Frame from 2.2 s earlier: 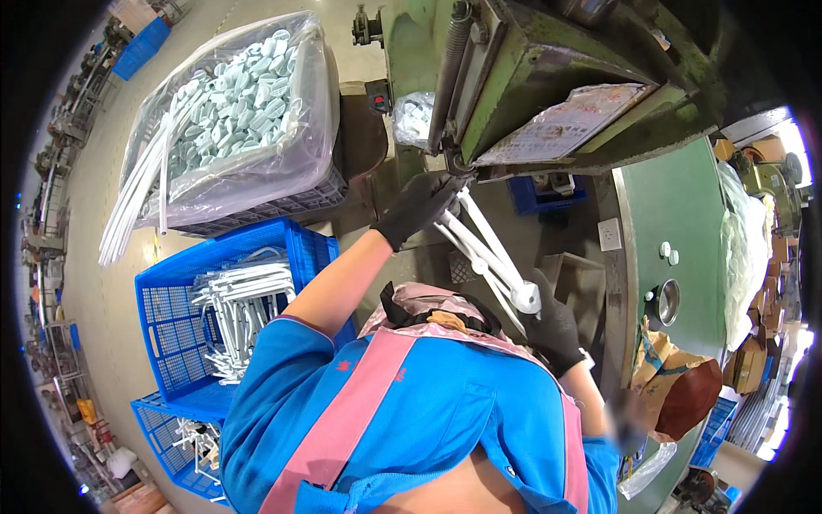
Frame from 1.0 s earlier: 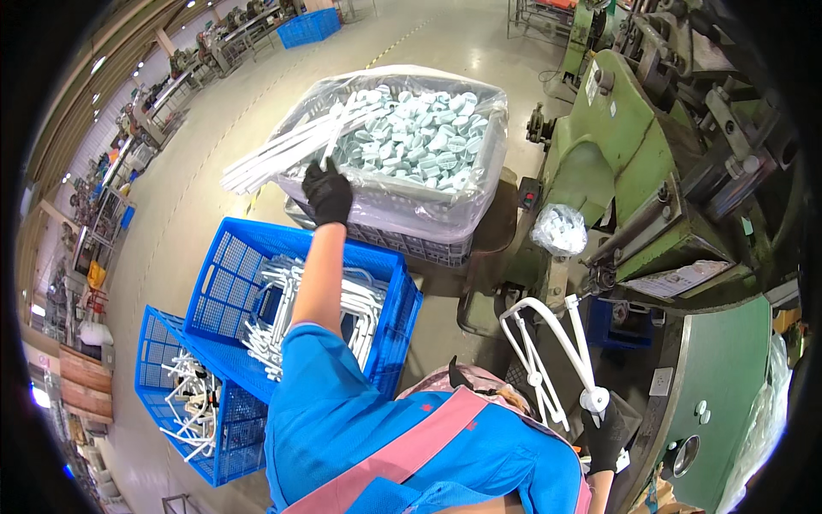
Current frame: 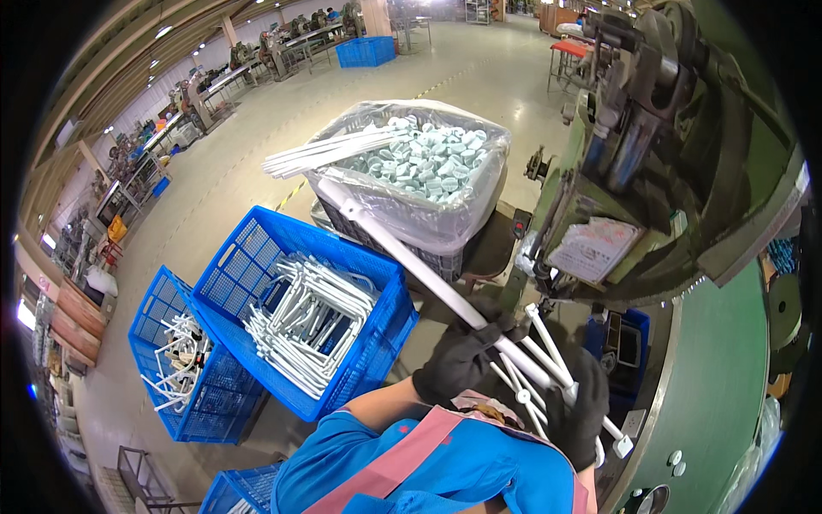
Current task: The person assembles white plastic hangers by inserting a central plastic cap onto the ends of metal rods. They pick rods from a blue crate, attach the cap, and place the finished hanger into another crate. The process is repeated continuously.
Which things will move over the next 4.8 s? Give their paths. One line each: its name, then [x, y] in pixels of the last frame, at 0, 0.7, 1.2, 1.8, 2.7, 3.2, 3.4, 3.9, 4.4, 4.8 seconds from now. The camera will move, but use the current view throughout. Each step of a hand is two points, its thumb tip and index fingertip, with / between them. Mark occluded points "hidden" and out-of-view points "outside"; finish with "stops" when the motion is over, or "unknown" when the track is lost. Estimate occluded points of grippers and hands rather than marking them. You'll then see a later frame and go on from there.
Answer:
white folding tube frame: [542, 383] [552, 389] [559, 387] [564, 394] [542, 393] [542, 396] [542, 397] [547, 391] stops
straight white rod: [437, 285] [564, 367] [573, 384] [606, 385] [554, 371] [557, 370] [560, 368] [582, 368] [594, 364] [591, 365]
left hand: [489, 335]/[492, 313] [479, 309]/[494, 290] [490, 329]/[517, 321] [521, 342]/[535, 330] [443, 345]/[451, 330] [438, 328]/[448, 316] [449, 324]/[455, 316] [502, 333]/[519, 316] [526, 311]/[535, 301] [527, 320]/[534, 309]
right hand: [554, 393]/[584, 357] [596, 439]/[603, 429] [598, 442]/[611, 433] [637, 445]/[659, 446] [640, 411]/[638, 402] [641, 412]/[638, 402] [638, 412]/[635, 402] [600, 389]/[619, 373] [567, 352]/[568, 333] [548, 374]/[570, 340]

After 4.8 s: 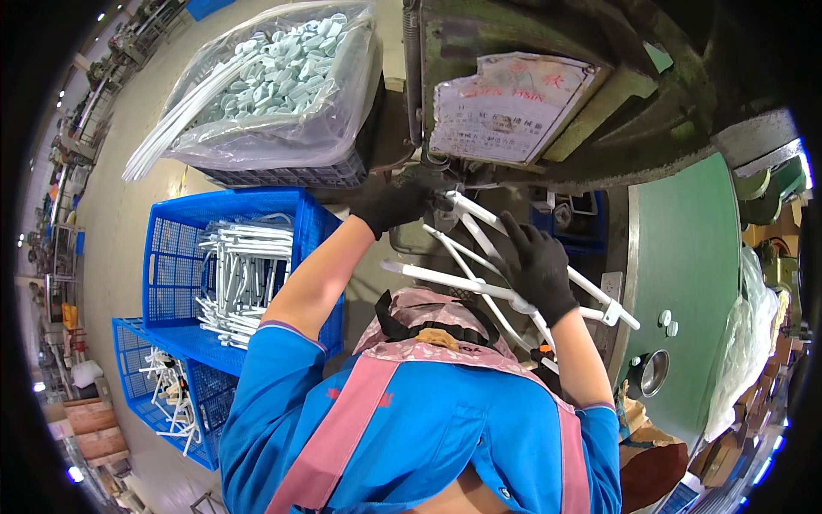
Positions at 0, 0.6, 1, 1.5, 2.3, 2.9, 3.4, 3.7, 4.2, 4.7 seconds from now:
white folding tube frame: [498, 280] [488, 275] [483, 273] [483, 268] [456, 311] [402, 394] [314, 512] outside outside outside
straight white rod: [546, 254] [518, 257] [515, 258] [516, 255] [465, 294] [404, 367] outside outside outside outside
left hand: [450, 209]/[455, 193] [423, 200]/[437, 177] [427, 193]/[444, 163] [433, 198]/[441, 172] [394, 326]/[399, 281] [440, 450]/[421, 439] outside/[367, 507] outside outside outside
right hand: [496, 268]/[511, 222] [533, 307]/[547, 272] [531, 312]/[543, 279] [534, 313]/[543, 279] [483, 320]/[463, 293] [452, 386]/[440, 369] outside/[345, 513] outside outside [289, 466]/[292, 459]

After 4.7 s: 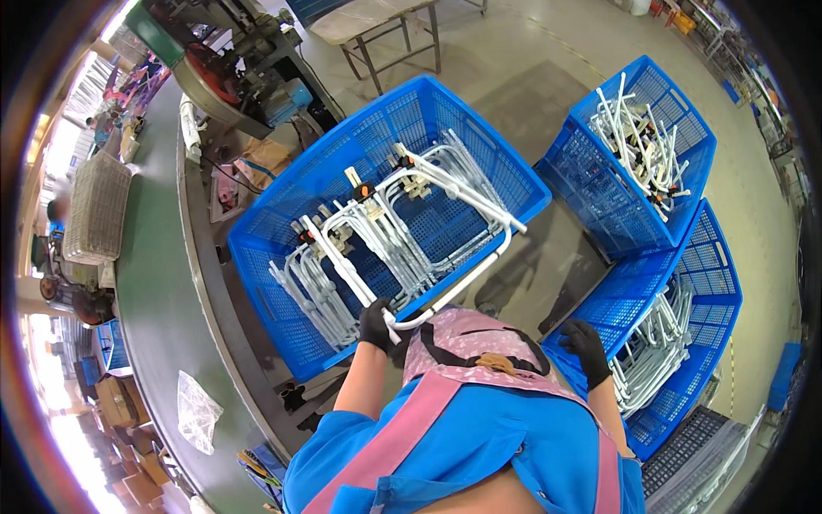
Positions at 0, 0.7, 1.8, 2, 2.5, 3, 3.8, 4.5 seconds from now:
white folding tube frame: [408, 238] [417, 213] hidden hidden hidden hidden hidden hidden
straight white rod: [462, 190] [476, 177] hidden hidden hidden hidden hidden hidden
white U-shaped tube with clamp: hidden hidden hidden hidden [653, 193] [679, 196] [654, 302] [626, 252]
white U-shaped tube with hinges: hidden hidden hidden hidden hidden hidden [576, 387] [639, 430]
left hand: [384, 298]/[390, 307] [397, 278]/[385, 285] [645, 224]/[641, 223] [639, 208]/[639, 202] [642, 206]/[633, 195] [666, 196]/[661, 191] [707, 219]/[699, 224] [618, 240]/[608, 240]
right hand: [570, 325]/[565, 321] [569, 339]/[571, 341] [585, 397]/[579, 400] [592, 378]/[584, 382] [600, 354]/[590, 359] [608, 359]/[599, 361] [557, 369]/[558, 365] [627, 376]/[625, 381]

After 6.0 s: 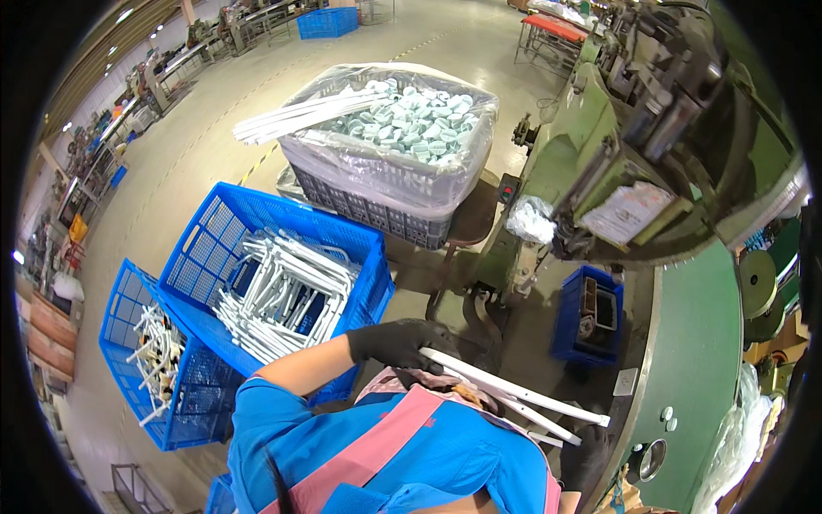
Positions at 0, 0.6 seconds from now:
white U-shaped tube with clamp: [514, 392] [468, 279]
white U-shaped tube with hinges: [527, 418] [476, 332]
left hand: [437, 375]/[456, 358] [443, 222]/[455, 219]
right hand: [570, 430]/[580, 432] [524, 364]/[526, 359]

